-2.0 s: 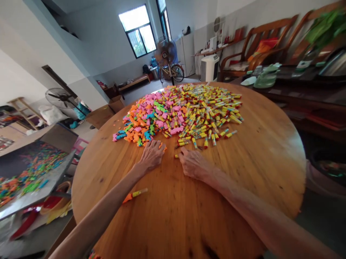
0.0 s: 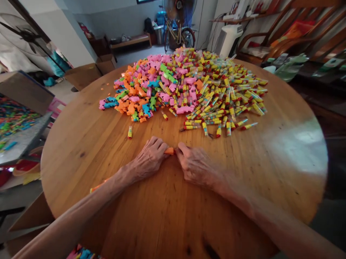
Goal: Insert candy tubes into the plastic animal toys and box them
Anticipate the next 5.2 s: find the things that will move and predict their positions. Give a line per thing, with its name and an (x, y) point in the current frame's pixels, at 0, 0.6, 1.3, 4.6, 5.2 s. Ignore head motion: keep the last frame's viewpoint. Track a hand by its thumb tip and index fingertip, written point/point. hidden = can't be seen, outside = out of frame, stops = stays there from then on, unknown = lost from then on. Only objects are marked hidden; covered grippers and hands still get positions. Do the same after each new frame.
orange plastic animal toy: (169, 151) (171, 159) (177, 178) hidden (98, 185)
yellow candy tube with red cap: (176, 150) (186, 164) (188, 193) hidden hidden
blue plastic animal toy: hidden hidden hidden (151, 153) (162, 162)
left hand: (168, 152)/(166, 154) (171, 161)/(173, 161) (177, 185)/(175, 180) (145, 158)/(150, 151) (160, 163)/(161, 160)
right hand: (184, 162)/(179, 157) (191, 166)/(183, 163) (185, 190)/(199, 200) (191, 158)/(186, 156) (188, 154)/(191, 151)

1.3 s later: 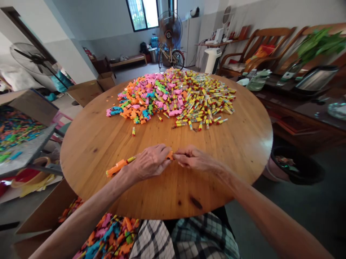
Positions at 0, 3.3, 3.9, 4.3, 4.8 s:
orange plastic animal toy: (170, 155) hidden (111, 169) stops
yellow candy tube with red cap: (175, 156) hidden hidden hidden (123, 164)
blue plastic animal toy: hidden (150, 144) (160, 148) stops
yellow candy tube with red cap: hidden (175, 139) (177, 141) (172, 143) (169, 145)
left hand: (170, 159)/(168, 157) (146, 147)/(150, 142) (158, 150)/(159, 148) (161, 148)/(161, 149) (162, 147)/(163, 148)
right hand: (174, 157)/(184, 166) (180, 145)/(177, 143) (178, 142)/(181, 141) (176, 147)/(174, 147) (173, 148)/(168, 149)

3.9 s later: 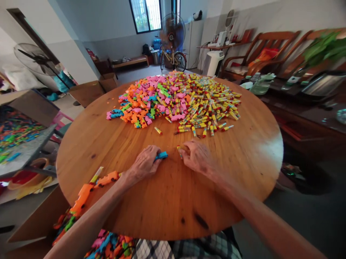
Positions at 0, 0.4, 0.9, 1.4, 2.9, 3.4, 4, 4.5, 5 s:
blue plastic animal toy: (161, 155) (163, 155) (164, 155) (165, 155) (120, 180) stops
yellow candy tube with red cap: (180, 150) (175, 152) (171, 153) (170, 153) (134, 167) stops
orange plastic animal toy: hidden hidden hidden hidden hidden (140, 120) (151, 148) (161, 151) (166, 151)
yellow candy tube with red cap: (158, 131) (158, 131) (158, 131) (158, 131) (153, 129) (162, 139) (173, 151) stops
left hand: (159, 158)/(160, 156) (162, 156)/(163, 157) (163, 156)/(164, 156) (164, 155)/(162, 157) (129, 155)/(129, 151) (147, 125)/(144, 125) (142, 146)/(155, 139) (156, 154)/(157, 148) (162, 153)/(159, 154)
right hand: (181, 150)/(184, 149) (179, 155)/(176, 155) (175, 156)/(170, 157) (176, 160)/(172, 162) (158, 136)/(156, 138) unknown

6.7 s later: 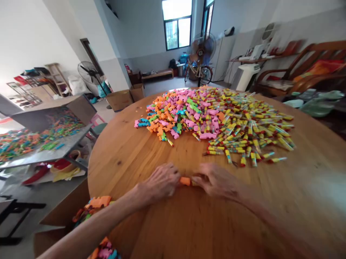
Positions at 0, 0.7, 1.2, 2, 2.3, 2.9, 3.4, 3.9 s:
orange plastic animal toy: (185, 181) (122, 223) stops
orange plastic animal toy: hidden (155, 133) (162, 145) (182, 165) (186, 169) (190, 172) stops
yellow candy tube with red cap: (170, 142) (179, 151) (197, 172) (201, 174) (198, 175) stops
left hand: (179, 180)/(175, 182) (160, 134)/(156, 134) (163, 142)/(163, 139) (184, 161)/(174, 157) (183, 171)/(189, 163) (190, 173)/(189, 173) stops

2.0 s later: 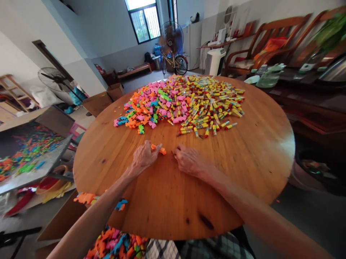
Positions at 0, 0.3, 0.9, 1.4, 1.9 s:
orange plastic animal toy: (159, 149) (161, 151) (165, 153) stops
left hand: (159, 145)/(151, 144) (158, 153)/(163, 145) (164, 153)/(165, 154) stops
right hand: (177, 157)/(177, 157) (174, 157)/(173, 158) (173, 155)/(169, 155) (176, 158)/(173, 157) (176, 159)/(174, 160)

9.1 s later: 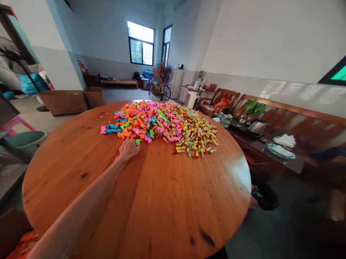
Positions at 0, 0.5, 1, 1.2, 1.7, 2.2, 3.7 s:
green plastic animal toy: (138, 142) (145, 159) (154, 163) (158, 162) (164, 164) stops
yellow candy tube with red cap: (180, 151) (180, 151) (178, 153) (175, 159) (172, 163) stops
left hand: (138, 145)/(136, 146) (147, 161)/(146, 160) (156, 164)/(154, 163) (160, 163)/(158, 163) (167, 165)/(164, 167) stops

